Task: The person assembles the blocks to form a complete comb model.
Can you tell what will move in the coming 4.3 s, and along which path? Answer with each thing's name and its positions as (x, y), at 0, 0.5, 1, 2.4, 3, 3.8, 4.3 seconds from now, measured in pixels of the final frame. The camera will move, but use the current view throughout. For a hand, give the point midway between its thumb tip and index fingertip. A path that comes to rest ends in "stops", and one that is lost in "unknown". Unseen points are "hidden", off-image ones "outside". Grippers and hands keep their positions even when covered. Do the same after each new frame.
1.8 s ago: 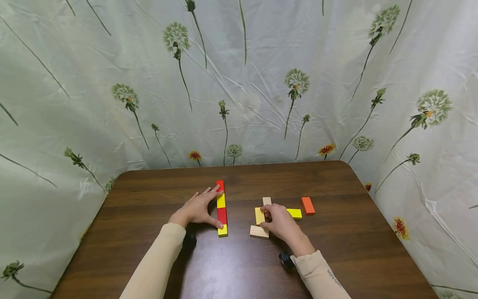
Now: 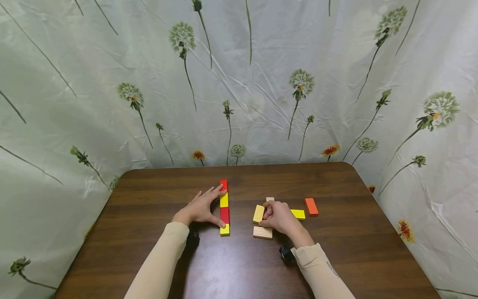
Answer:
pale yellow block: (258, 213) (257, 214) (253, 218) (230, 243) (227, 244) stops
right hand: (259, 218) (258, 217) (253, 221) (229, 247) (227, 248) stops

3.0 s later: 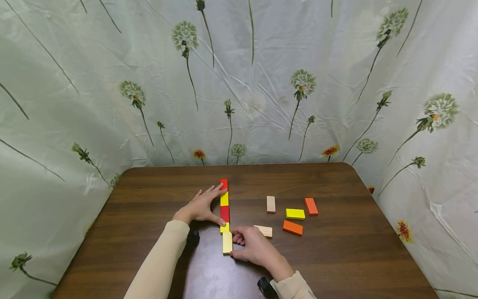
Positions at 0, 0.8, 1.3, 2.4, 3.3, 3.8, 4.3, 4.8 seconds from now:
right hand: (227, 246) (225, 247) (225, 247) (226, 247) (246, 235) (257, 235) (260, 239) (261, 237)

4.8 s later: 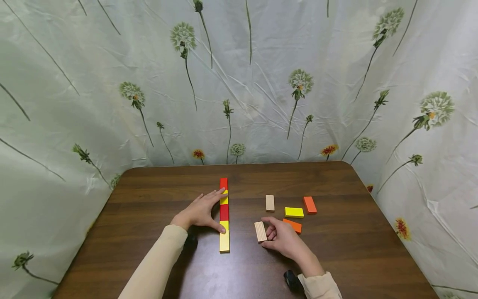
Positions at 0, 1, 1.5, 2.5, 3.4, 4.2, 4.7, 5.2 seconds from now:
striped natural wood block: (261, 232) (260, 232) (254, 235) (238, 257) (234, 257) stops
right hand: (260, 236) (259, 236) (253, 239) (235, 262) (232, 263) stops

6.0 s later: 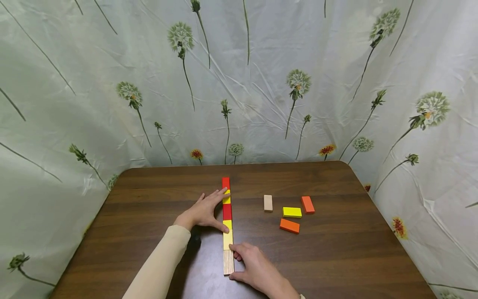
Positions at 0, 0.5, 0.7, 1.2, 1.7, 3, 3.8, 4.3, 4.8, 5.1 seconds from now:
right hand: (226, 267) (225, 270) (225, 270) (225, 265) (232, 256) (228, 260) (228, 263) (246, 235) (269, 210) (267, 211)

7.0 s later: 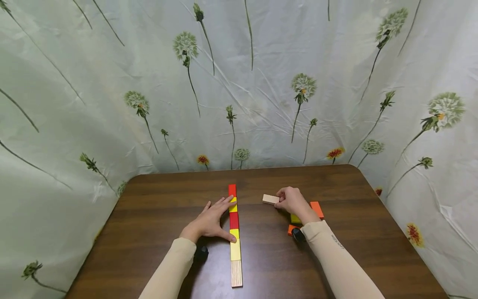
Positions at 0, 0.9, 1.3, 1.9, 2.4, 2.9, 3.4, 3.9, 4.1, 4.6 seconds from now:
plain natural wood block: (270, 199) (258, 189) (254, 189) (247, 188) (244, 188) stops
right hand: (275, 203) (262, 192) (258, 192) (250, 190) (248, 189) (247, 188) (249, 188) (253, 191) (256, 192) (265, 198)

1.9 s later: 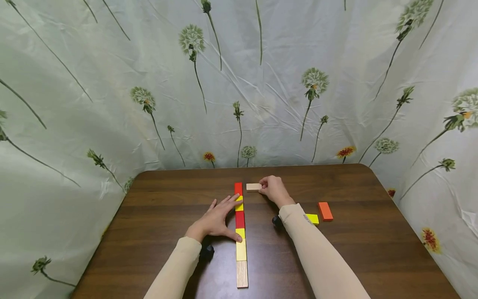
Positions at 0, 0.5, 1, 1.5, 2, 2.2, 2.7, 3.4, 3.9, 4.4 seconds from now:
right hand: (257, 189) (255, 188) (253, 187) (256, 187) (260, 190) (263, 192) (273, 197) (287, 207) (297, 216) (302, 219)

